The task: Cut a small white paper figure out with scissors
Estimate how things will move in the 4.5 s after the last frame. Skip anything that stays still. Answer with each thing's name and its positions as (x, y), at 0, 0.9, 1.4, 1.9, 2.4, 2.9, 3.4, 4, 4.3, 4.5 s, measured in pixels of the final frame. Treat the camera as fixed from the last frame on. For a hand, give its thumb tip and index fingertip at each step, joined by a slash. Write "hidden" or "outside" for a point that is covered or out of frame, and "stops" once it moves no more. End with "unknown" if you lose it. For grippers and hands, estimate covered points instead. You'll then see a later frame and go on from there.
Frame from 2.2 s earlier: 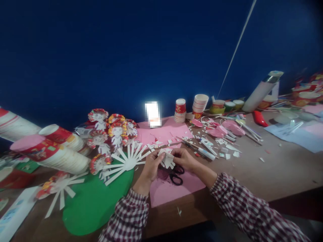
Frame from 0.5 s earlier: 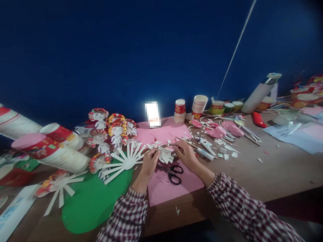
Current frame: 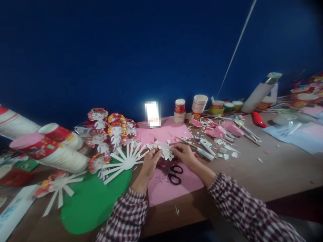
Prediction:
small white paper figure: (166, 151) (165, 152) (156, 151) (153, 150) (149, 151) (148, 150) (148, 150) (150, 151) stops
black-handled scissors: (172, 173) (172, 173) (168, 176) (167, 172) (166, 171) (169, 167) (164, 163) stops
left hand: (163, 150)/(164, 152) (164, 151)/(164, 149) (155, 149)/(155, 147) (151, 147)/(151, 147) (147, 146)/(146, 146) (145, 145)/(143, 145) (145, 146)/(143, 145) (148, 146)/(145, 146) stops
right hand: (171, 149)/(171, 151) (169, 151)/(168, 152) (168, 167)/(171, 165) (171, 173)/(170, 168) (174, 176)/(171, 169) (173, 169)/(169, 165) (166, 165)/(164, 160) (169, 158)/(162, 164) stops

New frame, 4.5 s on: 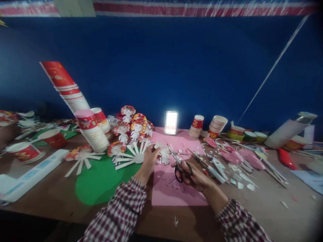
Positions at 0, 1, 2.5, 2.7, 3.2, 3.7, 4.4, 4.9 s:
small white paper figure: (163, 154) (164, 155) (168, 155) (168, 155) (169, 154) stops
left hand: (162, 146)/(159, 147) (164, 147)/(161, 148) (167, 150)/(164, 152) (168, 151)/(165, 153) (170, 151)/(167, 153) stops
right hand: (182, 161)/(173, 167) (182, 160)/(174, 168) (177, 164)/(171, 167) stops

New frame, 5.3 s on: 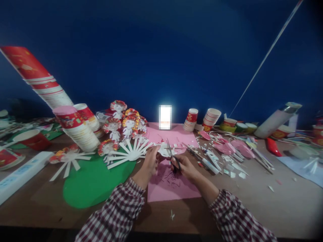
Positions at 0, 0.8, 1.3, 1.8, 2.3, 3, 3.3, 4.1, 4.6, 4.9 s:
black-handled scissors: (172, 157) (172, 157) (172, 156) (172, 157) (168, 163) (168, 161) (170, 158) stops
right hand: (172, 158)/(169, 163) (171, 158)/(168, 163) (169, 161)/(170, 164) (169, 163)/(168, 158) (166, 167)/(165, 168) (168, 165)/(165, 167) (168, 161)/(167, 164) (169, 160)/(169, 165) stops

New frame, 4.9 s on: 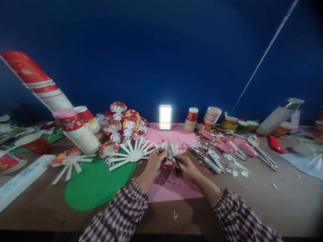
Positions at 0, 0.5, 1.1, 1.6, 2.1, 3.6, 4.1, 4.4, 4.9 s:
small white paper figure: (172, 151) (172, 150) (172, 151) (172, 151) (164, 149) (169, 151) (168, 151) (167, 150) (167, 153)
black-handled scissors: (173, 157) (173, 157) (174, 157) (174, 157) (173, 157) (173, 157) (173, 156) (173, 155) (182, 151)
left hand: (169, 152)/(166, 152) (170, 152)/(167, 152) (169, 152)/(166, 152) (168, 152)/(166, 152) (162, 147)/(160, 147) (167, 149)/(166, 150) (166, 149)/(165, 150) (165, 148)/(163, 149) (164, 149)/(163, 148)
right hand: (170, 161)/(173, 164) (170, 161)/(173, 165) (170, 160)/(174, 166) (170, 160)/(174, 167) (171, 162)/(171, 162) (172, 160)/(172, 165) (171, 160)/(173, 165) (171, 162)/(171, 162) (175, 155)/(176, 149)

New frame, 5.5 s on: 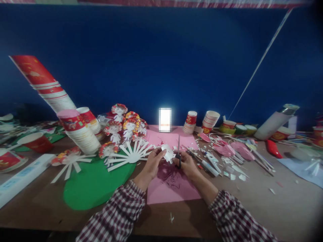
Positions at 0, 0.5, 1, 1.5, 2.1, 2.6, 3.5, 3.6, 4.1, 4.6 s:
left hand: (166, 150)/(166, 151) (161, 147)/(163, 153) (164, 149)/(160, 148) (165, 151)/(160, 146) (155, 146)/(159, 153) (164, 149)/(161, 157) (159, 147)/(161, 153) (158, 147)/(160, 153) (169, 153)/(168, 152) (168, 153)/(167, 151)

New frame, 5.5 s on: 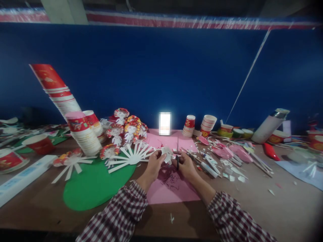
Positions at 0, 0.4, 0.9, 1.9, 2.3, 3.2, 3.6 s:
small white paper figure: (168, 155) (167, 155) (165, 155) (162, 153) stops
black-handled scissors: (178, 155) (177, 155) (175, 156) (172, 158) stops
left hand: (169, 154)/(167, 152) (166, 153)/(165, 151) (166, 152)/(165, 152) (163, 149)/(162, 148) stops
right hand: (171, 161)/(173, 153) (170, 160)/(171, 154) (169, 163)/(168, 156) (166, 164)/(167, 158) (167, 166)/(166, 160) stops

